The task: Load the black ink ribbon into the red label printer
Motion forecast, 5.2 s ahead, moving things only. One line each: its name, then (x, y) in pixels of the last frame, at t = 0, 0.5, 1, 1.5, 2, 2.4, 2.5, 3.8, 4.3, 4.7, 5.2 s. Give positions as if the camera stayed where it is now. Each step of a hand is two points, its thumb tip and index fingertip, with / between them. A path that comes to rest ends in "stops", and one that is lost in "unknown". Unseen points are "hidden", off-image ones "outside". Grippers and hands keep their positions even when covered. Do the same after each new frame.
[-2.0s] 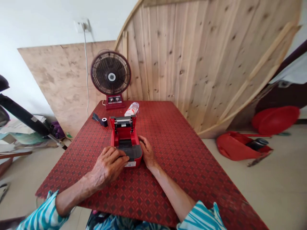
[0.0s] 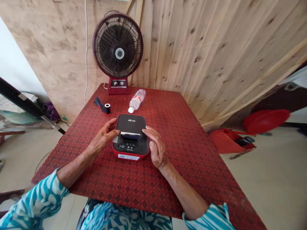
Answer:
black ink ribbon roll: (130, 136) (130, 136) (130, 136) (130, 136) (130, 136) (131, 131) (132, 132) (93, 113) (101, 107) (107, 111) (107, 111)
black ink ribbon roll: (107, 109) (107, 109) (107, 109) (107, 109) (107, 109) (107, 109) (107, 109) (107, 109) (107, 109) (107, 109) (106, 101)
left hand: (120, 130)/(119, 119) (117, 138)/(120, 123) (117, 140)/(121, 124) (116, 139)/(121, 124) (124, 130)/(129, 126) (130, 131)/(133, 130) (129, 133)/(133, 132) (90, 112)/(86, 106) (98, 112)/(99, 104) (106, 109)/(108, 101) (105, 104)/(104, 100)
right hand: (152, 143)/(143, 132) (152, 137)/(148, 129) (149, 136)/(147, 130) (148, 135)/(146, 128) (148, 134)/(144, 126) stops

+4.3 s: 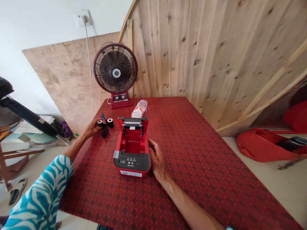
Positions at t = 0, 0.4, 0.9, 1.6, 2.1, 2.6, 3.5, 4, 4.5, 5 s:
black ink ribbon roll: (110, 123) (110, 123) (107, 118) (100, 139) (124, 136) (144, 143) (148, 145) (139, 157) (136, 147) (132, 149)
left hand: (103, 128)/(103, 120) (109, 125)/(111, 116) (107, 121)/(106, 116) (93, 143)/(98, 128) (116, 136)/(121, 135) (139, 144)/(143, 147) (146, 152)/(145, 144) (142, 169)/(140, 153) (141, 158)/(135, 150) (129, 150)/(131, 142)
right hand: (149, 147)/(147, 139) (149, 147)/(146, 139) (149, 147)/(146, 139) (149, 147)/(145, 139) (149, 148)/(146, 139) (144, 163)/(138, 153) (155, 154)/(146, 148) (150, 153)/(146, 157) (155, 152)/(147, 153) (160, 144)/(153, 142)

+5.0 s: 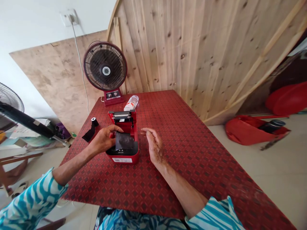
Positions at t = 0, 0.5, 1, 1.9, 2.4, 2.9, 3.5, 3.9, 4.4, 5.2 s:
black ink ribbon roll: (123, 139) (124, 135) (124, 133) (123, 139) (117, 140) (116, 142) (118, 143) (118, 149) stops
left hand: (121, 140)/(122, 133) (121, 138)/(123, 136) (122, 139)/(121, 136) (119, 143)/(121, 141) (118, 161)/(123, 157) (115, 163)/(118, 163) (116, 163)/(120, 163) (110, 159)/(114, 151) (114, 134)/(113, 125) (109, 136)/(113, 128)
right hand: (147, 133)/(142, 131) (144, 134)/(139, 134) (143, 134)/(138, 134) (142, 134)/(138, 134) (143, 121)/(141, 117) (137, 115)/(134, 112) (138, 124)/(133, 128) (135, 131)/(134, 129) (136, 132)/(133, 128) (138, 134)/(135, 128)

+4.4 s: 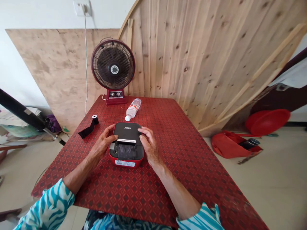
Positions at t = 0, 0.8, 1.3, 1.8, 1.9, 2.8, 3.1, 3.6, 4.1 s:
black ink ribbon roll: (127, 151) (127, 151) (127, 151) (127, 151) (127, 151) (127, 151) (127, 151) (131, 137) (130, 137)
left hand: (118, 135)/(117, 125) (114, 136)/(116, 128) (113, 140)/(115, 131) (113, 142)/(116, 131) (115, 145)/(116, 130) (116, 146)/(116, 130) (123, 141)/(128, 139) (129, 140)/(131, 136) (124, 140)/(126, 133)
right hand: (141, 136)/(138, 131) (143, 137)/(139, 131) (144, 138)/(141, 130) (148, 140)/(145, 132) (147, 140)/(144, 133) (146, 139)/(141, 133) (145, 139)/(140, 133) (144, 139)/(140, 133) (143, 140)/(137, 134)

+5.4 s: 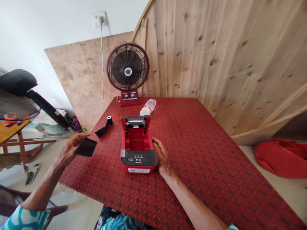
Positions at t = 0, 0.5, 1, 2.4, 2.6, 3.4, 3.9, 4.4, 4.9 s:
black ink ribbon roll: (109, 120) (109, 120) hidden (112, 120) (112, 121) (113, 128) (114, 135) (117, 138) (120, 141)
black ink ribbon roll: (87, 144) (107, 126) (118, 119) stops
left hand: (88, 143)/(89, 137) (106, 128)/(110, 123) (116, 118)/(119, 115) (110, 122)/(116, 115) (111, 123)/(116, 116) unknown

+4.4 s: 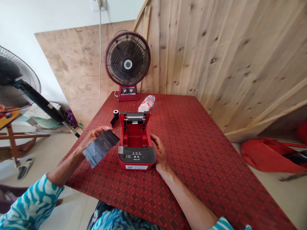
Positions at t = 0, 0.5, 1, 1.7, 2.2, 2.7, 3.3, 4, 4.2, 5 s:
black ink ribbon roll: (114, 134) (118, 137) (136, 134) (134, 135) (134, 134) (134, 138) (132, 139) (138, 137) (138, 137) (138, 140)

